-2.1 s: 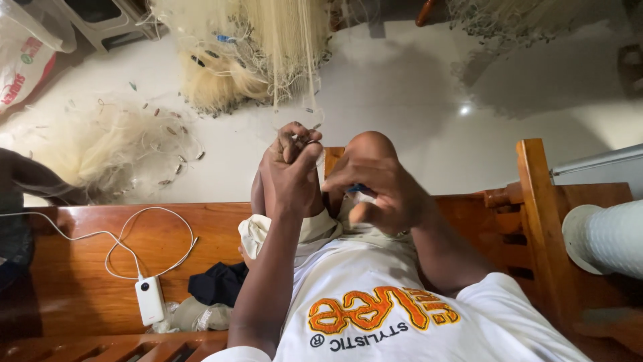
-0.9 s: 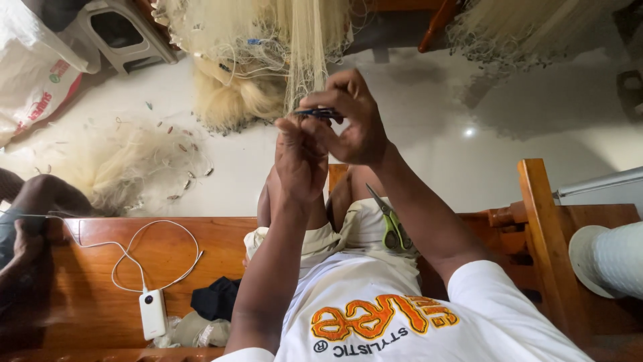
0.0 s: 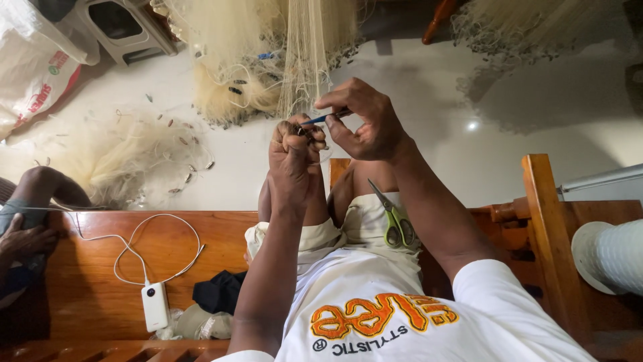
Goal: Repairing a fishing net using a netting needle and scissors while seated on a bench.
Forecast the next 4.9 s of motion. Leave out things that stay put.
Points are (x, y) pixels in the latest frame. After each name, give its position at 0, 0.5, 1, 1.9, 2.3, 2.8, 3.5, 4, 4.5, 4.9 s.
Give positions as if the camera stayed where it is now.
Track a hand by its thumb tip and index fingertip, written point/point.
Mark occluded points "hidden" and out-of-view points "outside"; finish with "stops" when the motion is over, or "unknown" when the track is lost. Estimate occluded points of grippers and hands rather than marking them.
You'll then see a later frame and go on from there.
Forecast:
blue netting needle: (327, 118) (315, 128) (387, 155) (410, 147) (329, 112) (324, 129) (305, 100) (300, 81) (452, 181) hidden
fishing net with weighted line: (305, 72) (306, 71) (303, 70) (307, 73) (298, 76) (304, 76) (286, 65) (285, 60) (286, 66) (298, 75)
left hand: (290, 138)/(298, 134) (282, 138)/(302, 138) (290, 134)/(300, 131) (308, 117)/(294, 137) (289, 132)/(278, 154) (293, 138)/(285, 160) (301, 120)/(304, 127) (298, 111)/(291, 132) (294, 132)/(274, 147) (302, 139)/(282, 159)
right hand: (328, 116)/(315, 104) (321, 129)/(304, 113) (382, 167)/(377, 156) (383, 134)/(373, 137) (335, 113)/(325, 108) (325, 124)/(320, 127) (316, 101)/(312, 79) (302, 87)/(300, 80) (425, 173)/(427, 173) (341, 239)/(326, 240)

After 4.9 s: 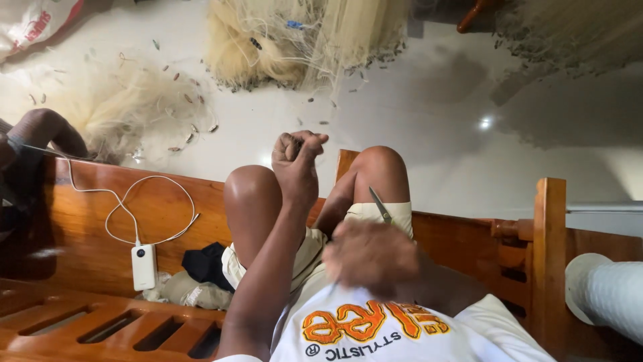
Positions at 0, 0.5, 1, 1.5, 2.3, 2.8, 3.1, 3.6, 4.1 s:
blue netting needle: hidden hidden hidden (330, 130) (312, 125) (373, 184) (345, 233) (328, 241) (380, 208)
fishing net with weighted line: (327, 65) (329, 72) (323, 68) (306, 58) (312, 68) (310, 84) (312, 92) (310, 92) (304, 83)
left hand: (318, 139)/(294, 157) (297, 145)/(303, 159) (317, 136)/(306, 156) (299, 122)/(299, 142) (308, 137)/(313, 155) (302, 158)/(290, 179) (303, 162)/(291, 183) (304, 163)/(287, 183) (314, 142)/(301, 159)
right hand: (351, 279)/(334, 275) (384, 242)/(374, 228) (350, 242)/(347, 232) (333, 131)/(326, 125) (322, 134)/(317, 122) (357, 185)/(358, 168) (330, 228)/(322, 219) (315, 239)/(305, 228) (347, 202)/(345, 203)

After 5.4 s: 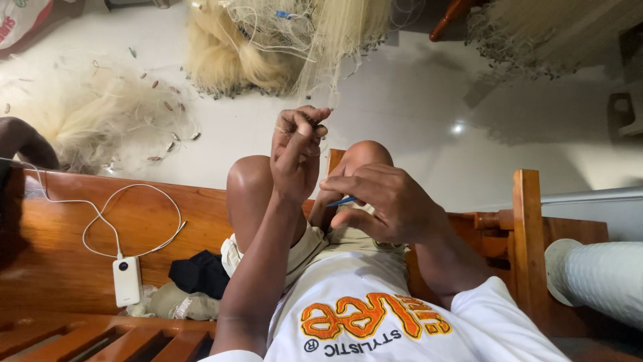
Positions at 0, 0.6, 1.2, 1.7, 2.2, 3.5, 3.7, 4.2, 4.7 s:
blue netting needle: (345, 200) (328, 115) (322, 118) (369, 77) (487, 158) (339, 120) (325, 115) (334, 113) (324, 129)
fishing net with weighted line: (327, 58) (303, 61) (302, 59) (292, 65) (303, 68) (314, 67) (306, 69) (315, 63) (323, 59)
left hand: (306, 123)/(302, 127) (286, 107)/(285, 126) (294, 112)/(297, 126) (285, 111)/(291, 119) (287, 114)/(292, 123) (294, 118)/(300, 131) (291, 120)/(299, 134) (297, 122)/(303, 133) (307, 111)/(311, 128)
right hand: (332, 220)/(320, 182) (339, 111)/(334, 110) (317, 121)/(317, 104) (366, 88)/(368, 73) (472, 167)/(471, 154) (345, 118)/(347, 114) (327, 104)/(336, 106) (333, 111)/(334, 109) (331, 135)/(328, 114)

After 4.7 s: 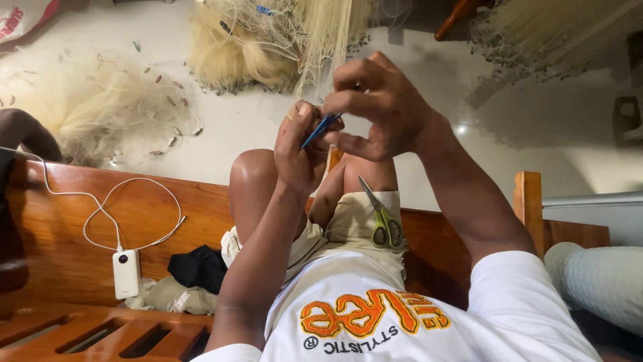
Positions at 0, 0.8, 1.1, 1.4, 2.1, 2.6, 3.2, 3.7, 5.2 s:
blue netting needle: (323, 126) (382, 167) (376, 190) (394, 179) (347, 154) (342, 150) (384, 120) (365, 136) (347, 141)
green-handled scissors: (382, 215) (382, 215) (382, 215) (382, 215) (382, 215) (382, 215) (389, 214) (416, 151) (402, 143)
fishing net with weighted line: (323, 55) (331, 70) (327, 72) (330, 65) (340, 57) (327, 48) (365, 38) (352, 52) (343, 58)
left hand: (307, 107)/(311, 125) (320, 123)/(321, 131) (339, 124)/(325, 140) (342, 126)/(328, 143) (360, 165)/(343, 146) (311, 116)/(326, 123) (378, 92)/(385, 97) (346, 105)/(361, 109) (343, 106)/(356, 110)
right hand: (330, 132)/(327, 110) (368, 174)/(368, 158) (356, 185)/(346, 184) (372, 171)/(361, 172) (375, 163)/(376, 141) (404, 170)/(408, 161) (384, 233)/(397, 209) (411, 168)/(432, 140) (410, 165)/(413, 132)

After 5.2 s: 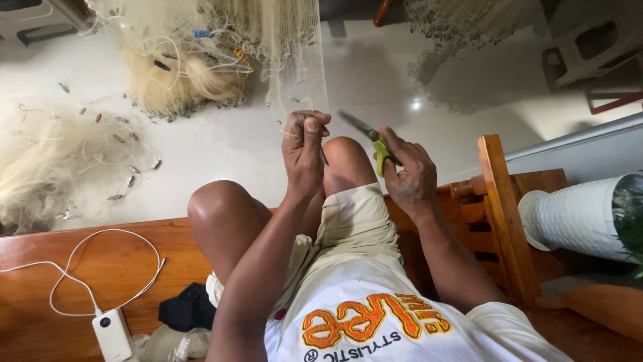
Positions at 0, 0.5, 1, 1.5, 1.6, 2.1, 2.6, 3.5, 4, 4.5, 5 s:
blue netting needle: (321, 151) (315, 141) (344, 152) (378, 135) (408, 136) (375, 172) (424, 147) (438, 145) (471, 143) (480, 141) (443, 131)
green-handled scissors: (375, 141) (368, 227) (384, 237) stops
fishing net with weighted line: (298, 68) (299, 61) (320, 61) (330, 54) (320, 55) (293, 67) (293, 66) (373, 78) (376, 83) (382, 89) (361, 97)
left hand: (309, 118)/(323, 118) (288, 107)/(305, 115) (328, 111)/(342, 114) (327, 115)/(350, 97) (315, 119)/(339, 99) (270, 124)/(289, 135) (279, 122)/(300, 133) (356, 149)/(354, 104) (311, 136)/(305, 121) (317, 149)/(314, 129) (359, 157)/(358, 148)
right hand: (386, 159)/(382, 127) (380, 242)/(373, 222) (381, 181)/(379, 178) (383, 145)/(382, 140) (405, 140)/(404, 135) (375, 182)/(370, 162) (426, 141)/(411, 151) (427, 130)/(413, 117) (469, 126)/(455, 116) (482, 121)/(467, 113) (437, 117)/(419, 119)

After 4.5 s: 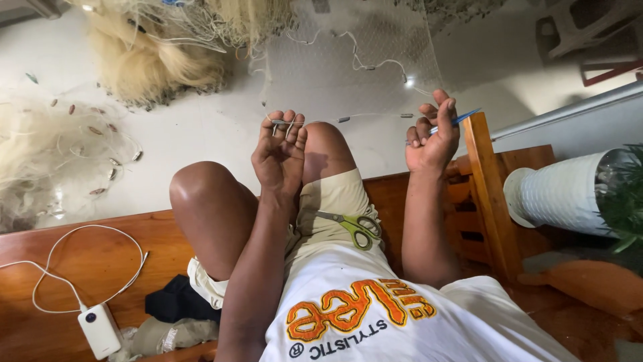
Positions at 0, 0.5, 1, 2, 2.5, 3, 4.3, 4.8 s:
blue netting needle: (452, 123) (415, 113) (376, 138) (409, 132) (427, 135) (437, 137) (434, 136) (412, 143)
fishing net with weighted line: (347, 70) (328, 79) (310, 83) (321, 82) (346, 74) (344, 71) (330, 88) (329, 94)
left hand: (282, 137)/(277, 116) (329, 144)/(327, 135) (332, 138)/(336, 130) (290, 142)/(290, 135) (305, 131)/(310, 127) (307, 130)/(309, 119) (274, 153)/(271, 146) (290, 153)/(287, 156)
right hand: (453, 102)/(440, 93) (407, 98)/(391, 101) (358, 125)/(345, 120) (398, 114)/(383, 111) (416, 116)/(400, 116) (428, 116)/(409, 116) (427, 118)/(408, 114) (400, 126)/(381, 126)

